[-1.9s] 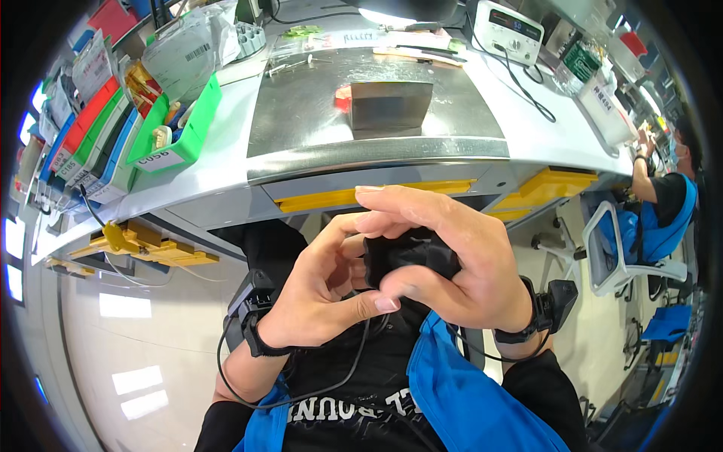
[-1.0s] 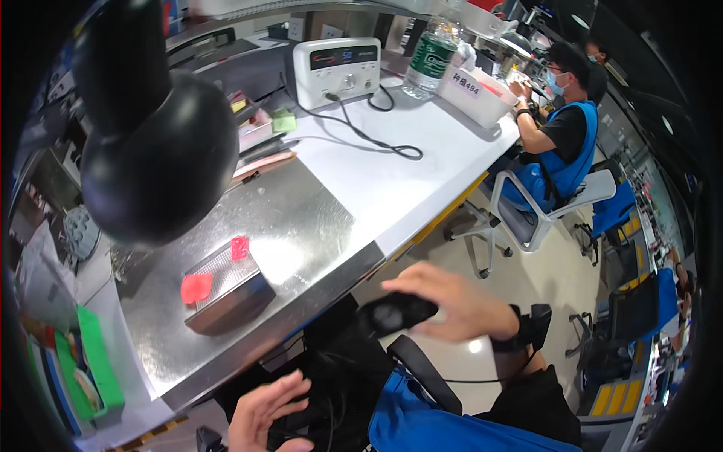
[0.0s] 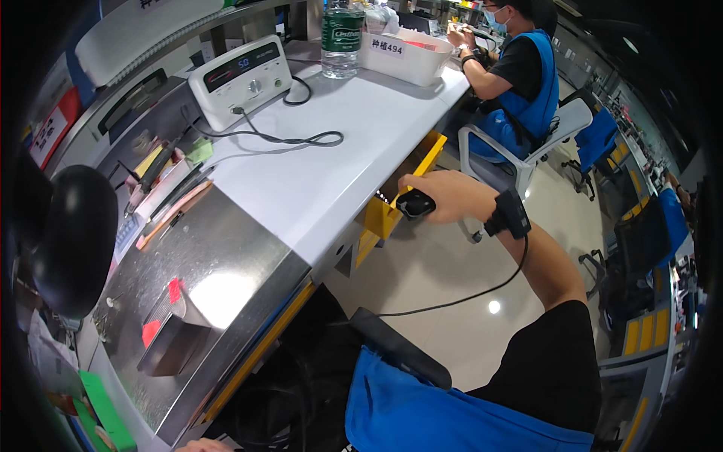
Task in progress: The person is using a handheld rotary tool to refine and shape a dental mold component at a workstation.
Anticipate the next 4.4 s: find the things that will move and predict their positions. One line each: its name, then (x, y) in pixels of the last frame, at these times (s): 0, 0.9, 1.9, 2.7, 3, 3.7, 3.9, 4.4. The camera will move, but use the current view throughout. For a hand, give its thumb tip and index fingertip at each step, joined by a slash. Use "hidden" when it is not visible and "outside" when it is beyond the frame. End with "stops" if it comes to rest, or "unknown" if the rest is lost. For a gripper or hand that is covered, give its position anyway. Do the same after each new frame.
black glossy case: (416, 203) (439, 152) (438, 164) stops
yellow drawer: (407, 186) (426, 196) stops
left hand: outside/(194, 446) (136, 400)/(131, 399) (132, 392)/(125, 396) (137, 404)/(131, 407) (140, 404)/(134, 407) (138, 399)/(134, 400) (139, 407)/(136, 408) (126, 437)/(119, 429)
right hand: (430, 214)/(408, 189) (440, 170)/(454, 153) (394, 210)/(404, 190) (392, 211)/(396, 202) (395, 209)/(399, 204) (416, 193)/(415, 171) (439, 212)/(457, 184) (439, 211)/(448, 189)

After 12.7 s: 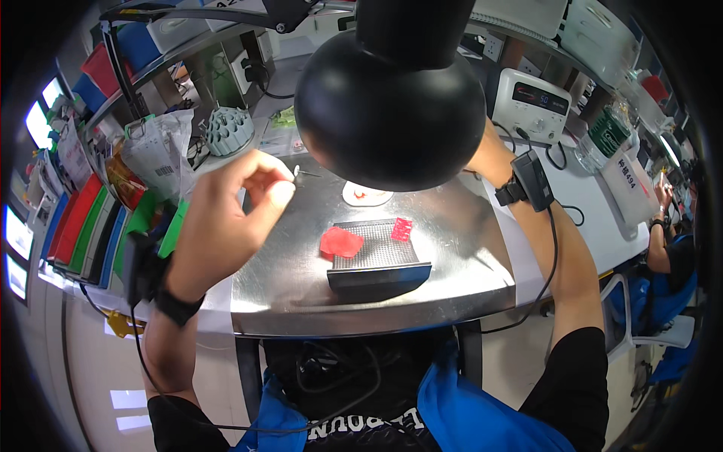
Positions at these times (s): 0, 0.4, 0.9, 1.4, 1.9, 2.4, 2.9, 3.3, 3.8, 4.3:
left hand: (285, 189)/(283, 182) (351, 193)/(346, 187) (345, 200)/(346, 196) (342, 205)/(347, 199) (347, 200)/(354, 190) (354, 196)/(362, 187) (357, 197)/(359, 183) (359, 197)/(359, 185) (359, 198)/(364, 182) (361, 215)/(351, 198)
right hand: (428, 119)/(427, 111) (429, 193)/(424, 186) (440, 227)/(431, 213) (419, 210)/(415, 192) (413, 209)/(410, 191) (410, 212)/(406, 196) (407, 218)/(404, 202) (412, 224)/(409, 207) (406, 215)/(404, 200) (409, 208)/(407, 197)

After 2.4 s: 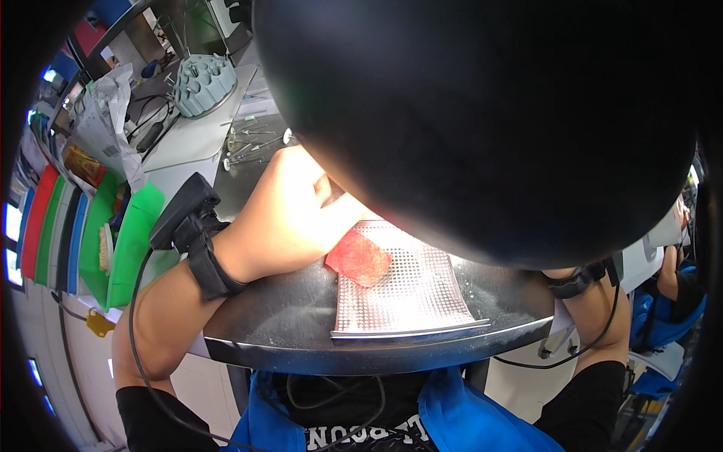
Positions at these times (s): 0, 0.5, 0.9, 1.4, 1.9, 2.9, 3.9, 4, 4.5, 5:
white dental model: hidden hidden hidden hidden hidden (455, 275) (424, 272) (422, 272) (422, 273) (415, 270)
left hand: (375, 193)/(388, 178) (378, 190)/(381, 168) (383, 195)/(384, 174) (382, 196)/(391, 171) (382, 219)/(370, 193) (378, 251)/(377, 211) (379, 251)/(377, 221) (377, 250)/(378, 221) (380, 247)/(386, 222) (372, 250)/(384, 226)
right hand: (448, 215)/(443, 190) (440, 219)/(438, 195) (446, 227)/(443, 203) (438, 214)/(437, 193) (447, 210)/(447, 194) (446, 241)/(439, 215) (452, 236)/(463, 208) (447, 237)/(458, 208) (450, 223)/(454, 216) (463, 220)/(461, 218)

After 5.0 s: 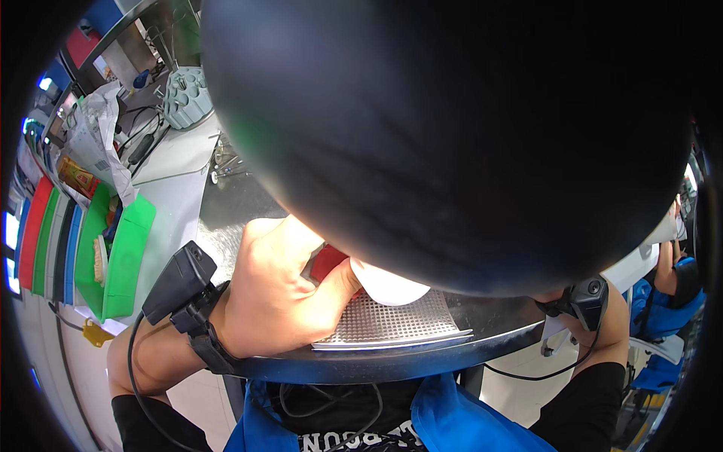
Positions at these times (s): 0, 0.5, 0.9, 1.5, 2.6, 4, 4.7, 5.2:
white dental model: (391, 284) hidden hidden hidden (384, 163) hidden hidden hidden
left hand: (355, 261)/(366, 237) (399, 259)/(400, 228) (353, 211)/(361, 194) (340, 223)/(348, 213) (377, 205)/(372, 186) (354, 200)/(354, 188) (352, 204)/(359, 181) (350, 194)/(356, 182)
right hand: (449, 227)/(446, 226) (425, 212)/(431, 197) (424, 238)/(422, 207) (424, 228)/(424, 205) (430, 228)/(421, 200) (427, 223)/(423, 203) (419, 203)/(418, 182) (440, 188)/(438, 162)

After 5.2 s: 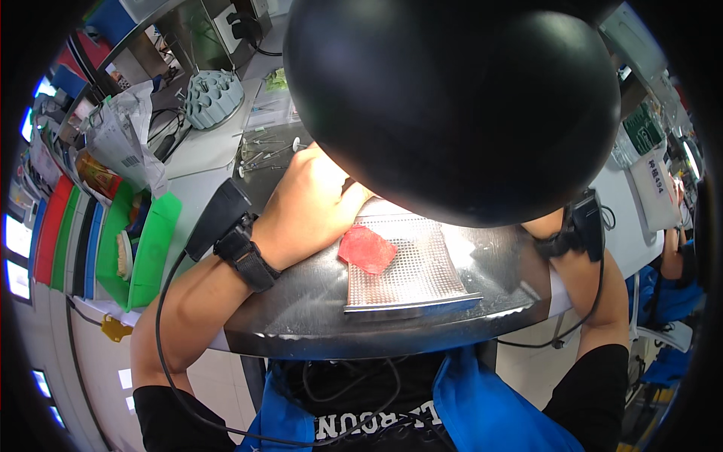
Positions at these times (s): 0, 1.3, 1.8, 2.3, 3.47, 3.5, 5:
handheld rotary tool: hidden hidden (532, 311) (524, 305) (519, 306) (519, 304) (509, 299)
left hand: (369, 184)/(372, 174) (406, 285)/(422, 265) (409, 286)/(429, 258) (407, 287)/(422, 261) stops
right hand: (447, 178)/(444, 155) (554, 192)/(521, 183) (501, 247)/(490, 216) (453, 326)/(470, 292) (454, 300)/(476, 276) (455, 301)/(477, 277) (456, 311)/(463, 284)

